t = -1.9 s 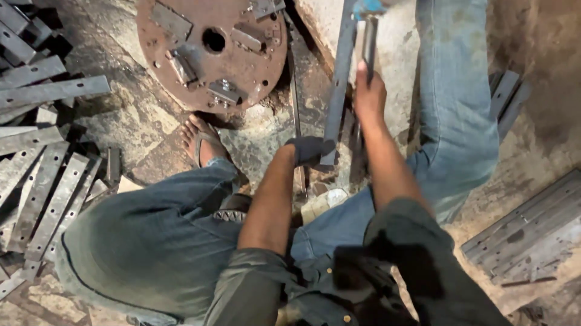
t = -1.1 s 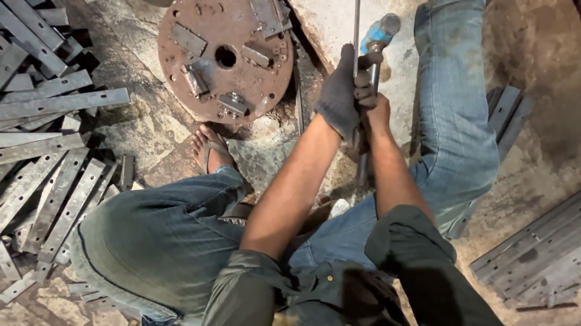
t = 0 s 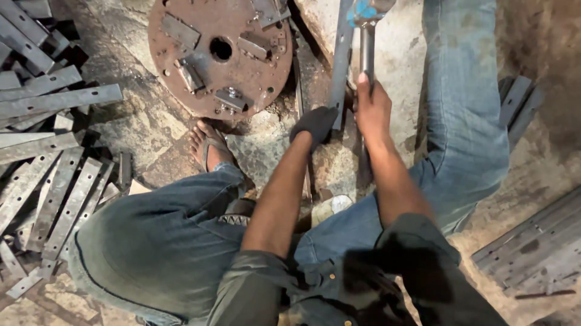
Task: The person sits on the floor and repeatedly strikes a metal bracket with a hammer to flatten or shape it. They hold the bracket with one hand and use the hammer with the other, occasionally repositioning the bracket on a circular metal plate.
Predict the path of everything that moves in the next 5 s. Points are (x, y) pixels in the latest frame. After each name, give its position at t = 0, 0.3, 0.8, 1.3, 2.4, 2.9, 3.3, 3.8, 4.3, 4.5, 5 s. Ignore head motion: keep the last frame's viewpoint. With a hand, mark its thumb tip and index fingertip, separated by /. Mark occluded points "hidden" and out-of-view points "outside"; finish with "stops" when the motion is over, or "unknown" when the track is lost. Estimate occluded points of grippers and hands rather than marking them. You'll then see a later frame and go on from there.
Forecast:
blue-headed hammer with metal handle: (367, 68) (359, 79) (367, 76) (369, 90) (358, 100) (359, 95) (358, 91) (358, 88) (374, 21) (332, 26) (356, 53)
flat steel bracket with holes: (342, 54) (339, 74) (336, 86) (337, 32) (338, 21) (341, 15) (345, 5) (337, 7) (330, 66) (329, 68) (327, 30)
left hand: (336, 112)/(330, 119) (335, 142)/(326, 157) (325, 164)/(320, 173) (324, 94)/(324, 103) (329, 49)/(359, 71) (331, 51)/(365, 71) (337, 40)/(368, 57) (323, 46)/(368, 68) (331, 131)/(336, 139) (333, 136)/(337, 144) (327, 95)/(324, 107)
right hand: (360, 78)/(356, 92) (355, 80)/(350, 97) (358, 74)/(355, 95) (352, 79)/(353, 96) (345, 89)/(342, 97) (349, 86)/(342, 92) (349, 88)/(344, 95) (355, 84)/(352, 89) (369, 55)/(365, 65) (346, 53)/(349, 64) (355, 62)/(354, 81)

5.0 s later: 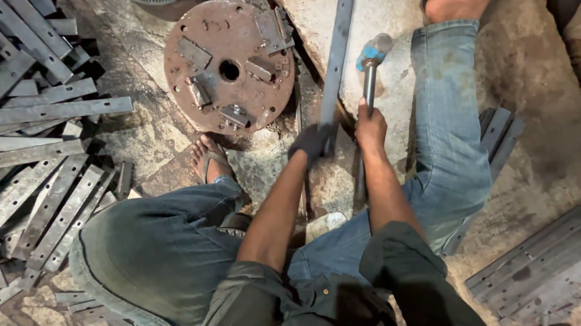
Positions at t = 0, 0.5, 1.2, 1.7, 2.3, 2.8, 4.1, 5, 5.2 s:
blue-headed hammer with metal handle: (369, 98) (379, 120) (388, 127) stops
flat steel bracket with holes: (336, 68) (347, 63) (351, 115) (356, 115) (371, 138) (372, 126) (365, 138) stops
long thin steel straightedge: (300, 127) (300, 127) (300, 127) (300, 158) (320, 169) (340, 162) (357, 174) stops
left hand: (332, 127)/(328, 137) (333, 94)/(357, 113) (354, 183)/(348, 190) (308, 168)/(299, 164) (332, 152)/(330, 147) (344, 105)/(353, 93) (358, 120)/(358, 106) stops
right hand: (361, 98)/(359, 115) (365, 108)/(369, 116) (349, 110)/(355, 111) (353, 123)/(359, 113) (374, 140)/(378, 127) (370, 131)/(374, 121) (370, 124)/(373, 119) stops

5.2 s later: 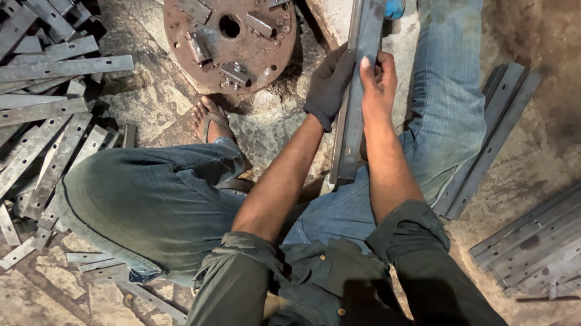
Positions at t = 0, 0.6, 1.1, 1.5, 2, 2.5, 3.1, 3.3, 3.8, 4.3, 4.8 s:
flat steel bracket with holes: (359, 80) (361, 81) (363, 80) (363, 80) (363, 79) (376, 88) (356, 82) stops
left hand: (352, 56)/(354, 48) (352, 58)/(354, 47) (353, 58)/(352, 48) (354, 60)/(354, 51) (353, 61)/(355, 54) (338, 49)/(344, 38) (344, 57)/(345, 47) (345, 57)/(342, 48) (347, 60)/(347, 50) (347, 62)/(347, 53) (347, 63)/(349, 55)
right hand: (364, 61)/(368, 58) (366, 64)/(368, 60) (365, 64)/(369, 60) (368, 62)/(371, 59) (367, 62)/(370, 58) (394, 62)/(367, 56) (357, 68)/(358, 64) stops

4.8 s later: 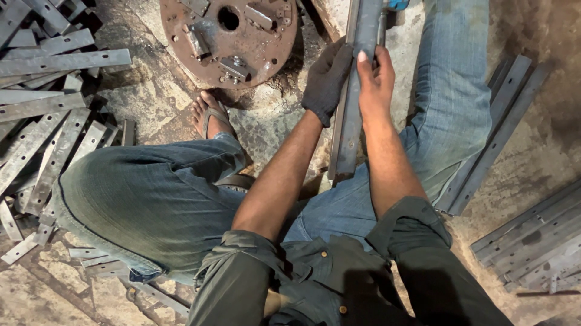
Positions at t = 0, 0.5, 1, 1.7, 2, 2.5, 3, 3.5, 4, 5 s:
blue-headed hammer with metal handle: (383, 32) (383, 32) (383, 32) (383, 32) (383, 32) (383, 32) (341, 48) (206, 26) (201, 27) (201, 47)
flat steel bracket with holes: (359, 72) (355, 73) (350, 79) (325, 79) (280, 55) (255, 57) (252, 55) (251, 63) (253, 62) (250, 67)
long thin steel straightedge: (343, 81) (341, 84) (317, 94) (320, 109) (320, 118) stops
left hand: (348, 51)/(350, 42) (346, 51)/(346, 41) (318, 101)/(310, 103) (297, 105)/(293, 103) (277, 85)/(274, 89) (246, 90)/(248, 97) (246, 83)/(238, 94) (243, 93)/(237, 105) (241, 96)/(232, 98) (241, 98)/(221, 96)
right hand: (361, 55)/(361, 50) (358, 57)/(359, 54) (353, 65)/(360, 67) (325, 68)/(335, 70) (278, 52)/(286, 50) (340, 63)/(358, 46) (361, 71)/(368, 76) (284, 77)/(291, 79) (290, 74)/(296, 88) (281, 94)/(297, 95)

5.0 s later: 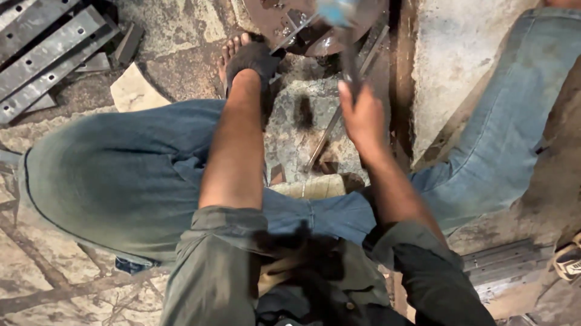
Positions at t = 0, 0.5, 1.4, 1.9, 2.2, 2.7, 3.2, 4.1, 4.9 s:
blue-headed hammer with metal handle: (350, 65) (364, 61) (491, 110) (570, 200) stops
flat steel bracket with holes: (310, 20) (319, 13) (363, 24) (442, 103) (482, 121) (450, 116) (447, 118) (440, 114) (451, 132)
long thin steel straightedge: (340, 109) (340, 109) (340, 109) (340, 109) (354, 85) (347, 83) (395, 69) (388, 77) (389, 85)
left hand: (284, 56)/(257, 36) (285, 54)/(254, 30) (344, 87)/(334, 93) (386, 113)/(367, 110) (369, 117)/(359, 103) (375, 124)/(367, 110) (445, 85)/(449, 71) (443, 84)/(441, 70) (451, 85)/(452, 76)
right hand: (342, 87)/(355, 93) (349, 82)/(360, 90) (430, 98)/(449, 94) (445, 98)/(440, 100) (446, 140)/(448, 138) (444, 129)/(435, 123) (448, 122)/(442, 111) (449, 112)/(446, 100) (483, 127)/(458, 108)

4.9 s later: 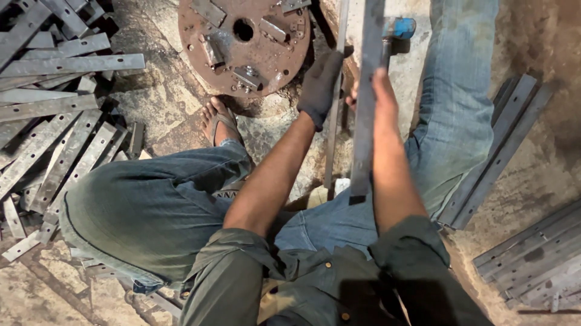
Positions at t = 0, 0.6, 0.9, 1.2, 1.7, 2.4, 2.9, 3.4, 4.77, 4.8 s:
flat steel bracket with holes: (367, 91) (355, 83) (350, 84) (349, 82) (349, 90) (346, 108) (347, 101) (350, 104) (365, 92) (364, 90)
long thin steel straightedge: (337, 91) (331, 88) (337, 89) (337, 90) (336, 102) (334, 124) (334, 114) (340, 115) (317, 92) (312, 92)
left hand: (338, 56)/(344, 52) (332, 51)/(341, 46) (338, 55)/(341, 50) (338, 55)/(343, 51) (339, 63)/(342, 57) (340, 71)/(340, 79) (336, 66)/(342, 72) (340, 67)/(339, 60) (319, 81)/(313, 81) (316, 83)/(309, 80)
right hand: (383, 73)/(363, 71) (355, 76)/(357, 75) (351, 75)/(352, 74) (351, 72)/(353, 72) (351, 77)/(354, 77) (351, 78)/(354, 74) (351, 78)/(352, 77) (346, 82)/(348, 77) (356, 98)/(365, 91) (356, 99)/(361, 94)

